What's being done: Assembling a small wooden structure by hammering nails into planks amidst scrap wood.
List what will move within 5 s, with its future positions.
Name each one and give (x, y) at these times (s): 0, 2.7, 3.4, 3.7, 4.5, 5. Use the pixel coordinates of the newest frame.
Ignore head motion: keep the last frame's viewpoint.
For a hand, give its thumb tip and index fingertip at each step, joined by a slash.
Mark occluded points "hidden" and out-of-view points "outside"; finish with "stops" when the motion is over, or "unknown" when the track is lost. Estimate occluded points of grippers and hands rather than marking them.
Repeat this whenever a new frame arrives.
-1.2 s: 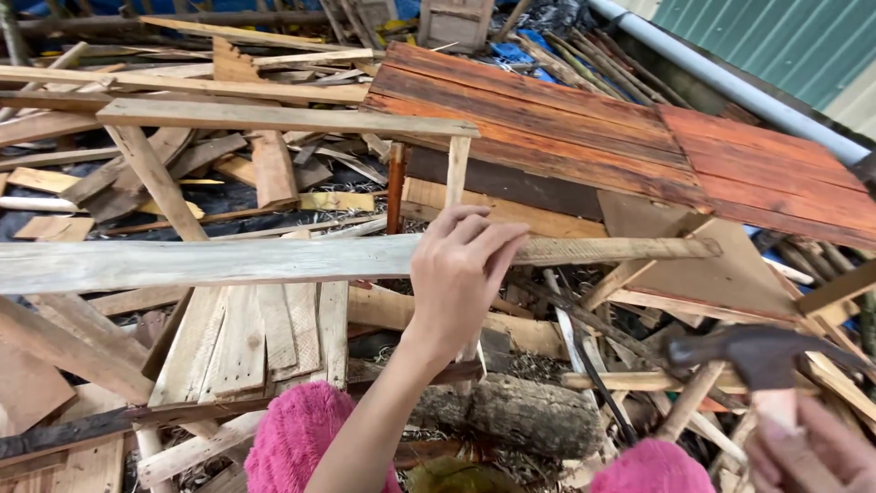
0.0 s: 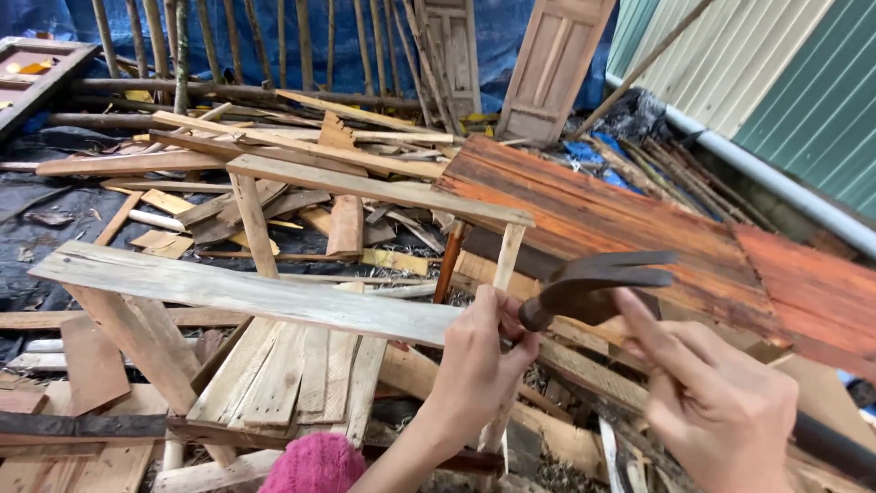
claw hammer with black grip: (684, 359) hidden (836, 390) outside outside (715, 399)
narrow brown wooden slat: (630, 394) (677, 358) (656, 379) (651, 441) (673, 463) (669, 379)
left hand: (532, 339)/(518, 320) (622, 334)/(625, 325) (630, 346)/(610, 349) (627, 405)/(609, 394) (648, 431)/(658, 425) (646, 343)/(634, 353)

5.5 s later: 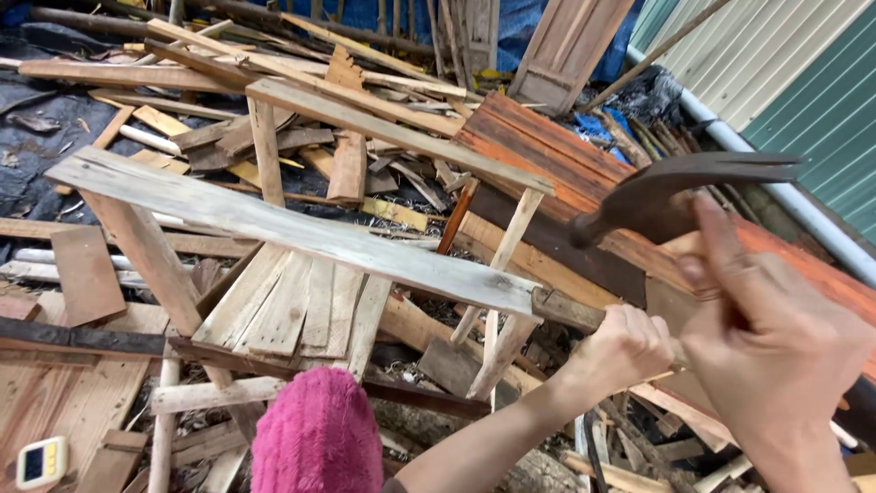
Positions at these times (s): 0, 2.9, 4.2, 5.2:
claw hammer with black grip: (712, 267) (682, 328) (707, 310) (804, 361)
narrow brown wooden slat: (664, 348) (643, 335) (646, 339) (658, 352)
left hand: (655, 318)/(630, 336) (639, 329)/(631, 336) (639, 316)/(622, 321) (630, 313)/(619, 324)
right hand: (692, 283)/(687, 224) (668, 310)/(679, 282) (694, 287)/(678, 254) (803, 326)/(808, 307)

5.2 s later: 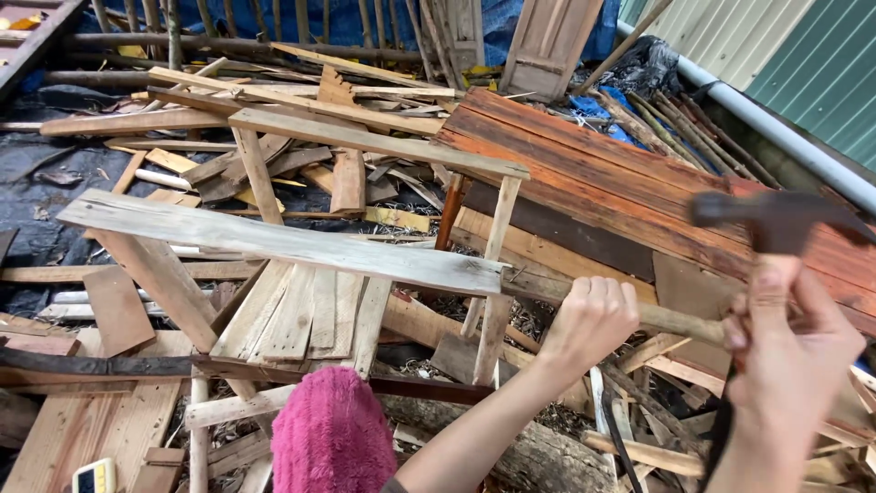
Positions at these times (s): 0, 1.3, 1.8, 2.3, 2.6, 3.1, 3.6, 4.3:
claw hammer with black grip: (760, 301) (723, 399) (719, 399) (718, 399) (718, 398) (716, 395) (717, 389) (699, 377)
left hand: (610, 281)/(601, 294) (521, 230)/(532, 235) (543, 249)/(535, 261) (538, 264)/(522, 266) (533, 263)/(522, 261) (523, 223)/(543, 243) (514, 207)/(520, 236) (635, 365)/(629, 320)
right hand: (752, 268)/(759, 249) (779, 342)/(745, 322) (769, 350)/(737, 326) (763, 346)/(747, 323) (764, 349)/(748, 320) (764, 340)/(750, 317) (761, 338)/(750, 307) (759, 331)/(733, 305)

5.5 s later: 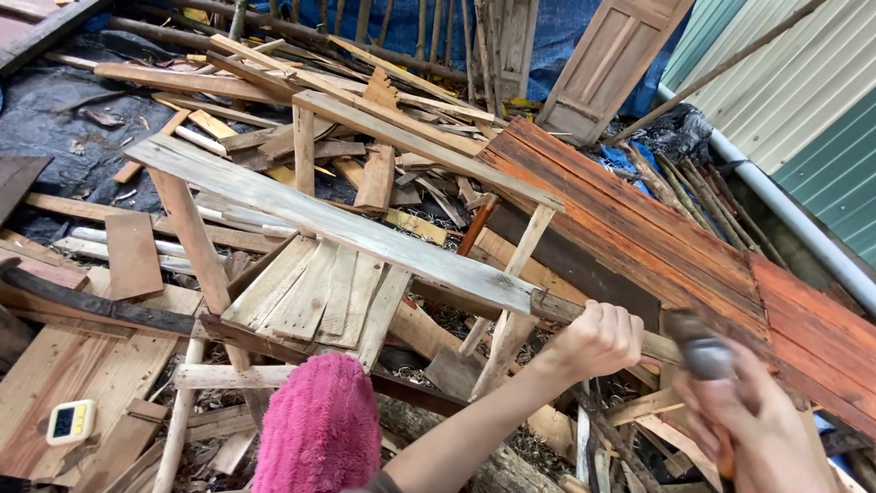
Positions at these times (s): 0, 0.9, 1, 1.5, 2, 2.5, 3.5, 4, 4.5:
claw hammer with black grip: (719, 418) (722, 312) (697, 302) (748, 270) (738, 286) (703, 310) (736, 301) (762, 293) (733, 321)
left hand: (649, 330)/(611, 324) (639, 308)/(622, 310) (648, 318)/(628, 293) (671, 341)/(618, 321) (661, 353)/(625, 324) (662, 320)/(674, 307) (636, 308)/(620, 318) (643, 307)/(621, 318) (652, 313)/(633, 311)
right hand: (706, 381)/(703, 327) (672, 248)/(672, 205) (626, 249)/(630, 213) (690, 220)/(679, 215) (672, 222)/(681, 189) (601, 269)/(621, 219) (679, 241)/(677, 222) (702, 244)/(713, 212) (695, 248)/(702, 213)

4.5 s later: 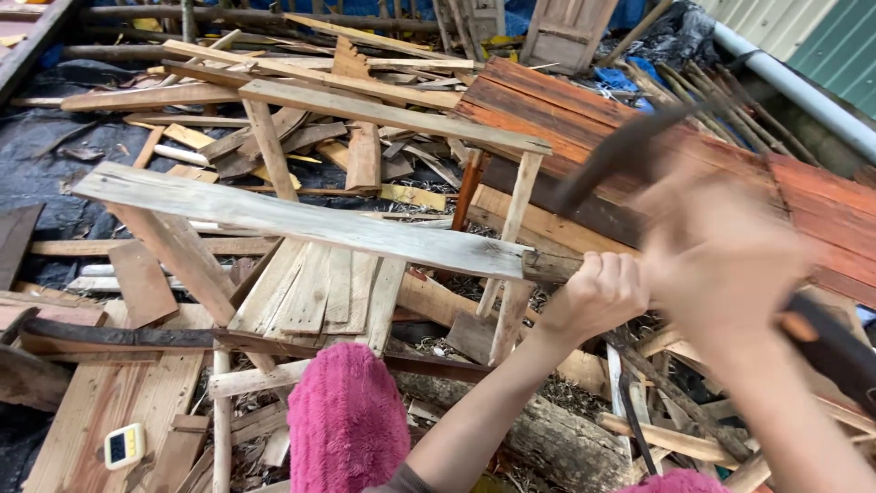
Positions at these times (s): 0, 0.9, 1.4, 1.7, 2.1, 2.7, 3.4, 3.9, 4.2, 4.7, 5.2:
claw hammer with black grip: (712, 253) (678, 281) (693, 266) (732, 239) (704, 246) (684, 255) (680, 251) (651, 278) (725, 178) (706, 210) (721, 213)
narrow brown wooden slat: (646, 286) (609, 277) (613, 274) (649, 279) (647, 277) (619, 281) (631, 281) (608, 286) (649, 289) stops
left hand: (637, 254)/(618, 255) (629, 253)/(619, 261) (625, 252)/(621, 248) (629, 249)/(615, 249) (611, 251)/(601, 240) (631, 259)/(610, 255) (624, 259)/(603, 269) (626, 263)/(609, 276) (656, 285)/(605, 272) (614, 253)/(605, 268) (623, 250)/(608, 270)
right hand: (664, 181)/(665, 142) (655, 217)/(648, 214) (622, 220)/(622, 203) (671, 183)/(691, 128) (634, 199)/(639, 151) (618, 205)/(612, 180) (645, 189)/(638, 161) (595, 231)/(598, 199) (673, 176)/(668, 120) (637, 187)/(679, 151) (668, 195)/(659, 194)

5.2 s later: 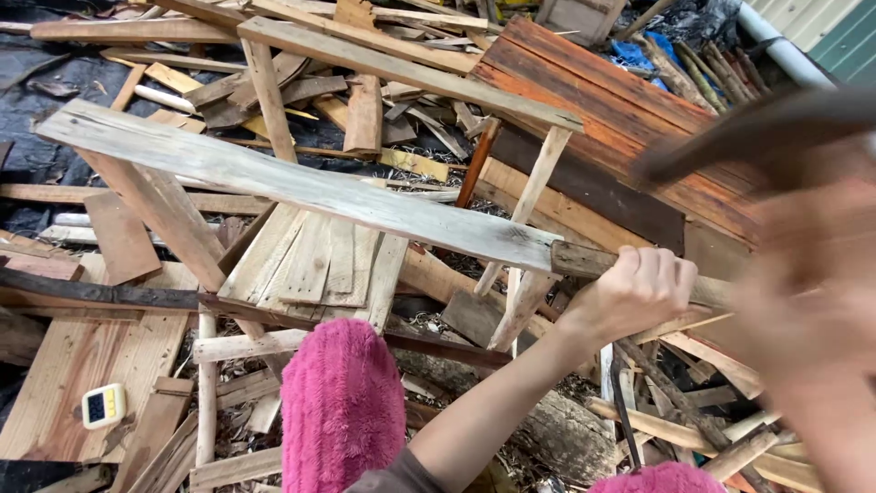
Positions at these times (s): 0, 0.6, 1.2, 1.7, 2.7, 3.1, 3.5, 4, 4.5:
claw hammer with black grip: (821, 219) (732, 302) (722, 484) hidden hidden hidden hidden hidden hidden
narrow brown wooden slat: (698, 290) (685, 284) (723, 296) (765, 320) (715, 290) (726, 297) (723, 300) (748, 324) (752, 334)
left hand: (669, 247)/(650, 266) (668, 255)/(659, 263) (692, 325)/(701, 285) (610, 288)/(604, 243) (594, 270)/(603, 236) (588, 269)/(598, 236) (576, 267)/(584, 239) (588, 284)/(593, 249) (598, 288)/(598, 252)
right hand: (758, 193)/(746, 191) (695, 252)/(713, 218) (705, 477)/(708, 467) unknown

